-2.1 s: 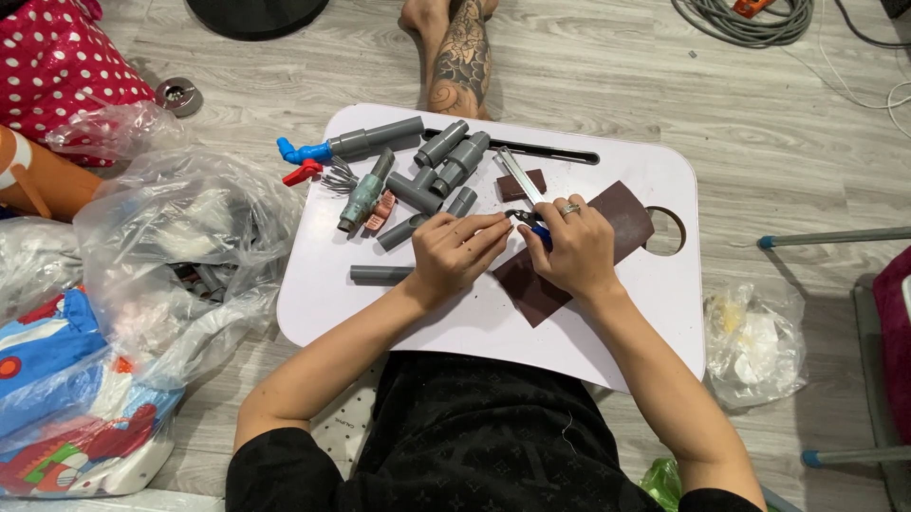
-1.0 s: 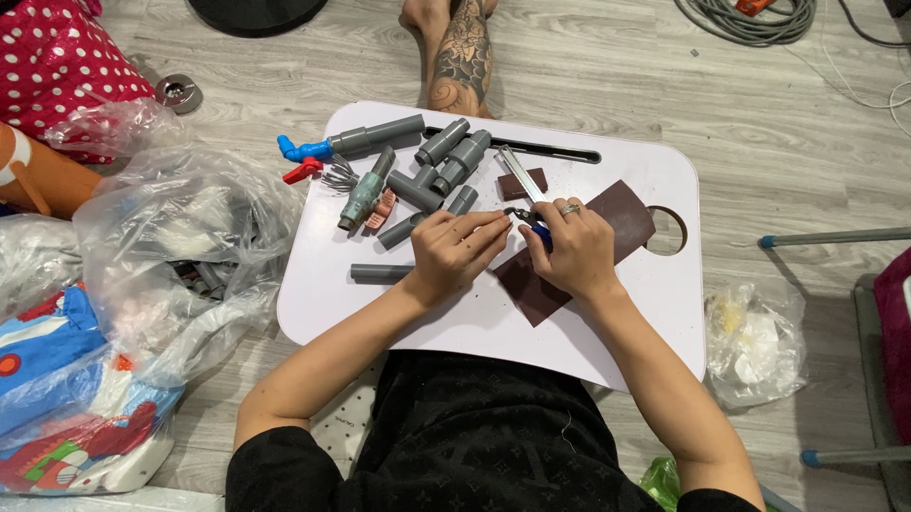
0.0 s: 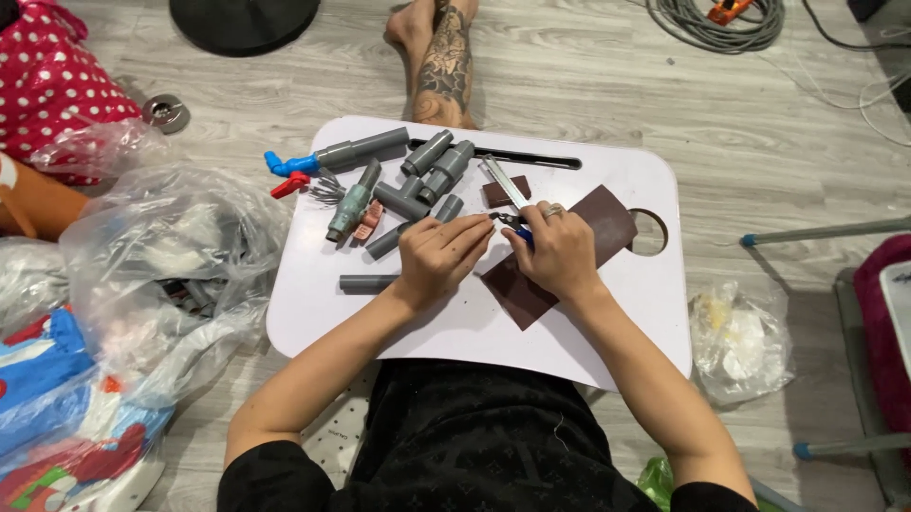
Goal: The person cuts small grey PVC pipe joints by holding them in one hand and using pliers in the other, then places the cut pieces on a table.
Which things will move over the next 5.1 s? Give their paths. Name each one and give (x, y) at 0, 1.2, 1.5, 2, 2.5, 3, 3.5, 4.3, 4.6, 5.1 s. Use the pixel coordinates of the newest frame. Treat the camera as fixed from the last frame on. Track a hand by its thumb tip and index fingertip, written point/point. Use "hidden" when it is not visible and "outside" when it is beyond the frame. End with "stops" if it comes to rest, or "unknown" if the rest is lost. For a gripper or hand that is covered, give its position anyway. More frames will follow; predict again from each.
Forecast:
blue-handled cutting pliers: (521, 229) (532, 225) (540, 224) (530, 221) (522, 222) (512, 230) (514, 232) (521, 222) stops
small grey PVC ring piece: (494, 216) (511, 220) (514, 220) (510, 214) (506, 203) (492, 213) stops
left hand: (491, 230)/(493, 226) (506, 234)/(505, 227) (507, 230)/(509, 224) (503, 228)/(504, 218) (505, 211)/(503, 214) (497, 217)/(497, 231) (498, 219)/(501, 240) (494, 214)/(502, 227) (497, 217)/(502, 227) (497, 224)/(500, 230)
right hand: (503, 228)/(523, 216) (525, 228)/(547, 217) (531, 229)/(554, 220) (521, 222)/(544, 212) (504, 222)/(522, 211) (496, 227)/(498, 236) (517, 221)/(513, 256) (516, 218)/(505, 235) (520, 222)/(503, 236) (520, 222)/(502, 225)

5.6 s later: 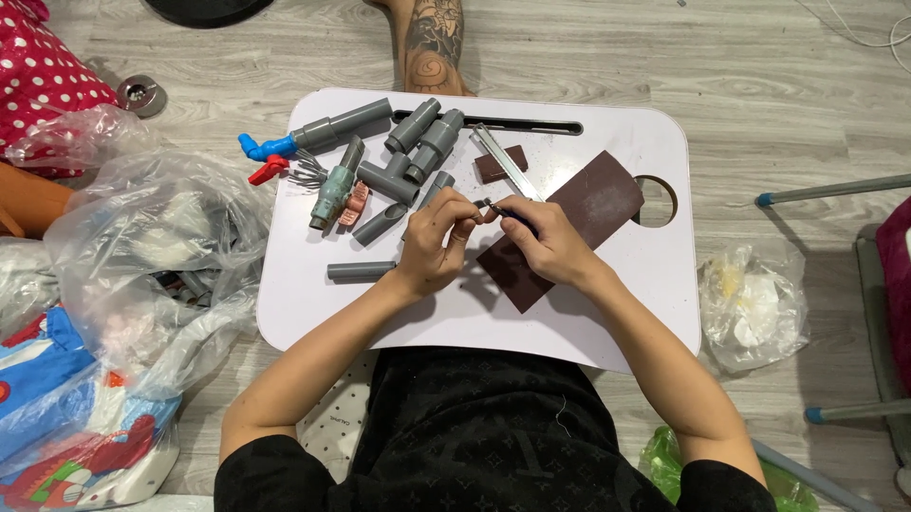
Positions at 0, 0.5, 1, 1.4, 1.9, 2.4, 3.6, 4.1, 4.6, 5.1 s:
blue-handled cutting pliers: (510, 218) (512, 219) (511, 222) (512, 217) (503, 230) (501, 222) (502, 223) (486, 232) (514, 203) (513, 219)
small grey PVC ring piece: (481, 205) (484, 206) (481, 208) (483, 203) (482, 212) (478, 205) (474, 199) stops
left hand: (474, 215)/(481, 224) (479, 214)/(484, 226) (487, 211)/(482, 226) (481, 210)/(485, 225) (481, 217)/(481, 229) (483, 206)/(472, 217) (471, 197)/(460, 210) (461, 195)/(461, 221) (460, 188)/(465, 218) (469, 194)/(472, 200)
right hand: (503, 218)/(485, 220) (501, 216)/(487, 221) (493, 219)/(501, 211) (495, 215)/(499, 209) (506, 214)/(497, 252) (490, 218)/(488, 241) (486, 213)/(483, 229) (483, 226)/(489, 262) (512, 200)/(497, 224) (493, 216)/(508, 205)

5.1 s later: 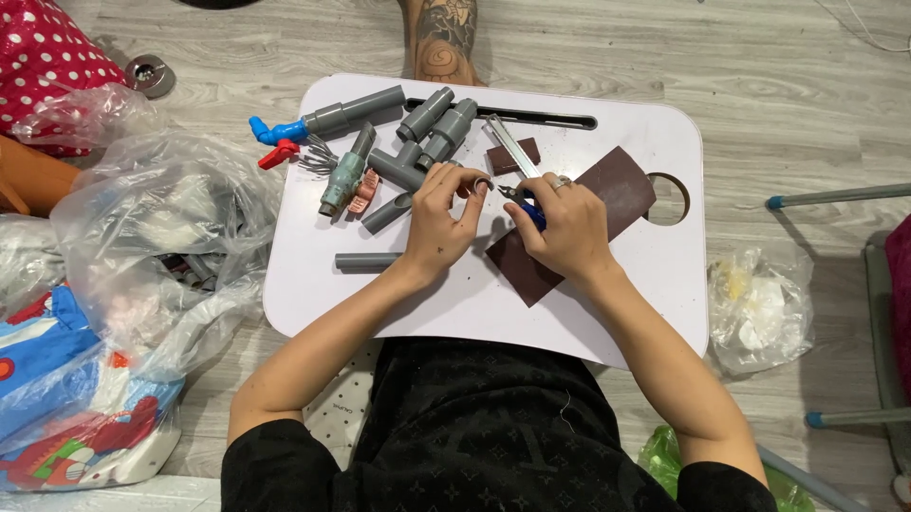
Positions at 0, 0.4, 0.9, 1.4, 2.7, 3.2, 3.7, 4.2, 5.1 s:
small grey PVC ring piece: (483, 185) (484, 187) (484, 186) (485, 189) (491, 181) (495, 183) stops
left hand: (483, 179)/(486, 185) (489, 182)/(484, 191) (484, 179)/(487, 192) (482, 180)/(488, 197) (491, 181)/(489, 174) (501, 190)/(488, 184) (502, 189)/(493, 184) (499, 183)/(498, 185) (497, 180)/(500, 182)

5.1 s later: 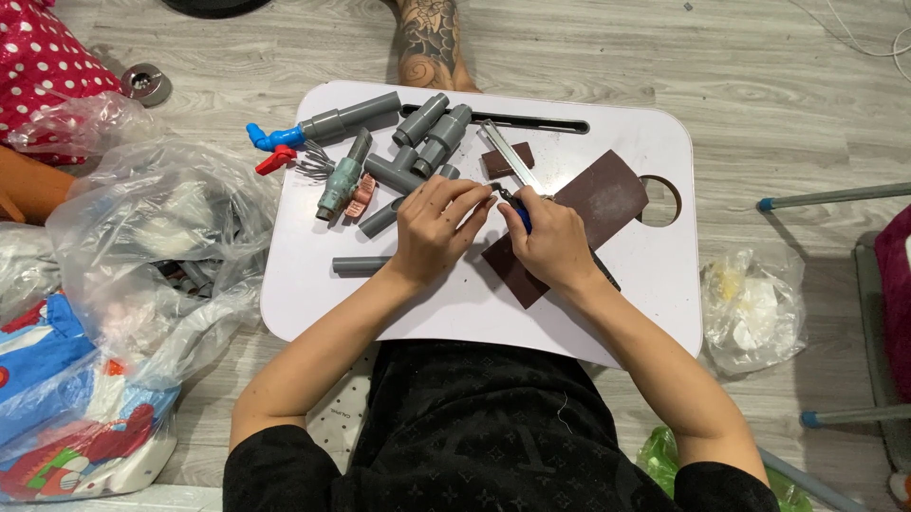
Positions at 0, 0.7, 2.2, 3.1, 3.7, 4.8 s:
blue-handled cutting pliers: (518, 209) (520, 209) (519, 213) (512, 218) (506, 228) (503, 235)
small grey PVC ring piece: (494, 188) (496, 192) (496, 197) hidden hidden (482, 215)
left hand: (491, 188)/(493, 190) (492, 200)/(497, 199) (492, 203)/(498, 201) (489, 204)/(487, 212) (483, 208)/(488, 218) (478, 208)/(465, 227)
right hand: (501, 205)/(515, 204) (503, 204)/(519, 202) (510, 204)/(524, 220) (504, 214)/(514, 224) (487, 227)/(493, 250) (484, 240)/(501, 269)

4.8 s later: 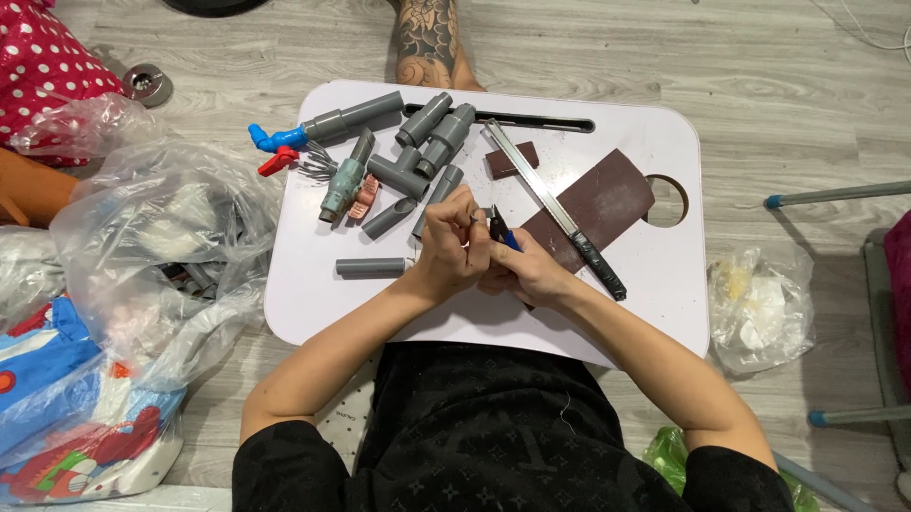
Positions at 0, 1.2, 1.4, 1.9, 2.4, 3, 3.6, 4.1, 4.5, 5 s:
small grey PVC ring piece: (483, 215) (488, 197) (485, 199) (485, 202) (484, 196) stops
left hand: (479, 208)/(466, 227) (486, 192)/(473, 208) (484, 195)/(472, 218) stops
right hand: (485, 239)/(503, 269) (491, 217)/(495, 244) (487, 220)/(494, 246) (491, 222)/(489, 228) (491, 221)/(485, 230) (491, 220)/(486, 230) (488, 220)/(491, 239) (488, 222)/(500, 245) (490, 221)/(501, 247) (490, 213)/(506, 244)

